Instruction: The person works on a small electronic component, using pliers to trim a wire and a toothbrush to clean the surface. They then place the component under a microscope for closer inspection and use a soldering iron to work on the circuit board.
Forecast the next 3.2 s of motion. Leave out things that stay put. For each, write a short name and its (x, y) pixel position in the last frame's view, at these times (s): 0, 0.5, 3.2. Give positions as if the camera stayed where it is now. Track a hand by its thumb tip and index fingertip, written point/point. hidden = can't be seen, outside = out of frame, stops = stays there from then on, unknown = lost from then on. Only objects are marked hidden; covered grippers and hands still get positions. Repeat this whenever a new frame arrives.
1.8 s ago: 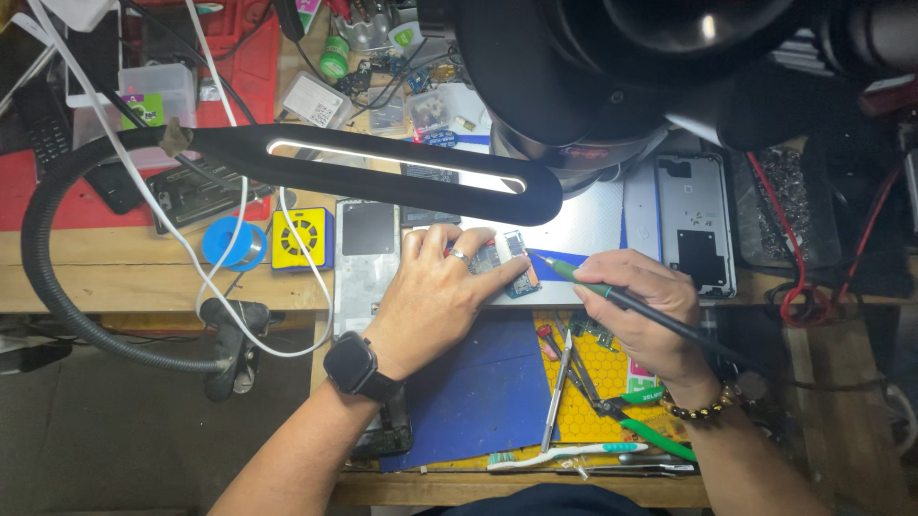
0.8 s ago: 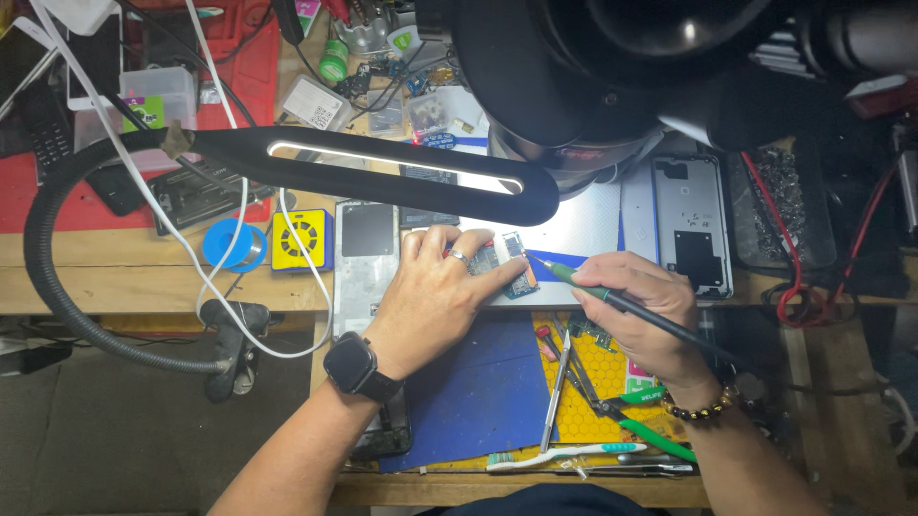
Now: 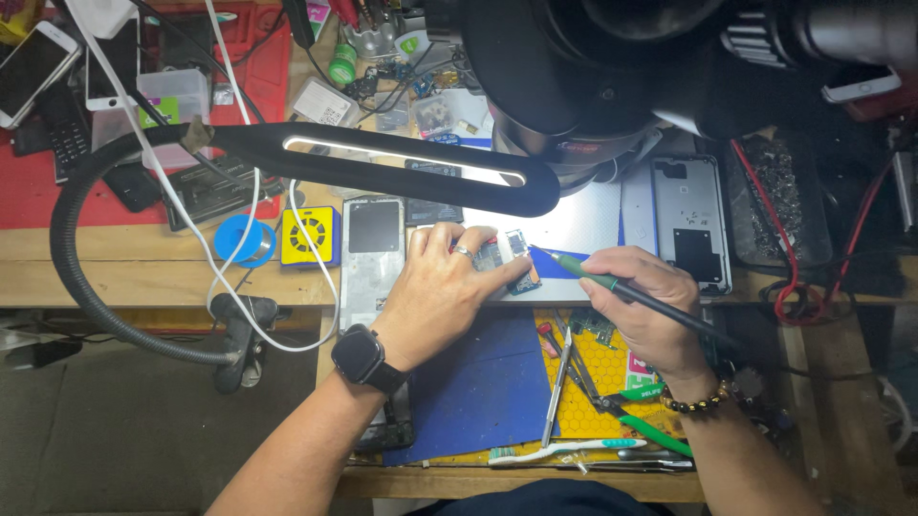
left hand: (478, 279)/(526, 261) (479, 281)/(526, 261) (458, 398)/(462, 383)

